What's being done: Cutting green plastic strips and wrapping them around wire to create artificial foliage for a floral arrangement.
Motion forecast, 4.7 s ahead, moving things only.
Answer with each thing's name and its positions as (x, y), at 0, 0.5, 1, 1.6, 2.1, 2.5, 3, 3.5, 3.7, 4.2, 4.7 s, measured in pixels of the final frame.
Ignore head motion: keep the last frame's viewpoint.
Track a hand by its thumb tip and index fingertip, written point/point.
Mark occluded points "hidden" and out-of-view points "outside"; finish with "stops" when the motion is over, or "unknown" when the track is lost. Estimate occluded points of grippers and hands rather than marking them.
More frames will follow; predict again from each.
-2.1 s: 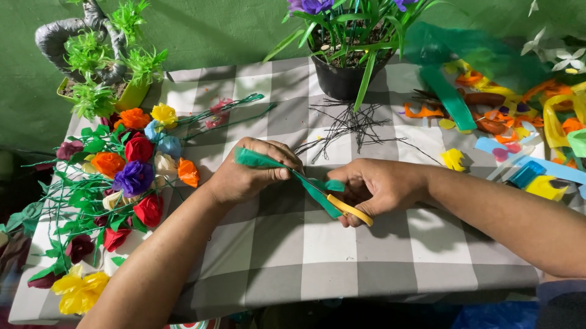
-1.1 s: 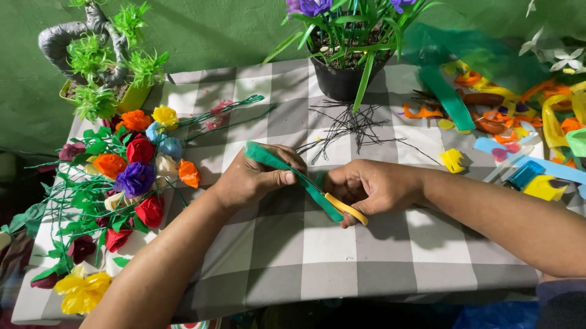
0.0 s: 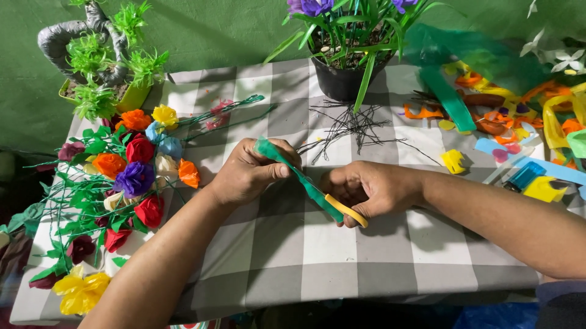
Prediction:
yellow-handled scissors: (331, 199) (330, 200) (329, 200) (326, 196) (327, 199) (326, 198) (326, 198) (325, 198) (326, 197) (350, 190) (378, 213)
long narrow green plastic strip: (299, 178) (303, 183) (306, 186) (302, 181) (303, 185) (305, 187) (309, 193) (312, 200) (309, 203) (292, 158) (305, 171)
left hand: (296, 172)/(296, 170) (301, 177)/(299, 175) (303, 181)/(302, 180) (291, 166)/(298, 159) (297, 172)/(293, 174) (301, 173)/(295, 176) (307, 180)/(301, 180) (313, 187)/(308, 187) (316, 191)/(311, 192) (280, 146)/(278, 149) (302, 166)/(295, 169)
right hand: (339, 227)/(327, 212) (339, 228)/(324, 211) (339, 226)/(321, 210) (331, 223)/(326, 212) (335, 227)/(322, 213) (335, 226)/(320, 210) (335, 225)/(321, 210) (335, 222)/(318, 206) (336, 221)/(316, 206) (371, 198)/(356, 188) (347, 194)/(353, 170)

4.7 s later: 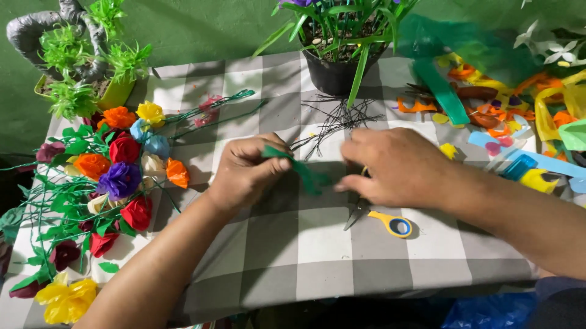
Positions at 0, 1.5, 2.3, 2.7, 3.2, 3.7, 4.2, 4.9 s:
long narrow green plastic strip: (299, 168) (275, 111) stops
wide folded green plastic strip: (442, 93) (433, 81) (330, 183) (314, 170) (317, 158) (337, 169) (336, 148) (335, 150)
left hand: (295, 164)/(288, 167) (269, 142)/(255, 101) (309, 216)/(312, 136) (304, 186)/(309, 156) (308, 188)/(303, 140) (312, 181)/(315, 173) (304, 161)/(304, 164) (301, 157)/(297, 163)
right hand: (341, 192)/(347, 167) (435, 116)/(462, 96) (367, 182)/(383, 185) (347, 161)/(354, 175) (348, 149)/(353, 162) (358, 175)/(351, 168) (371, 155)/(369, 150) (373, 151)/(369, 153)

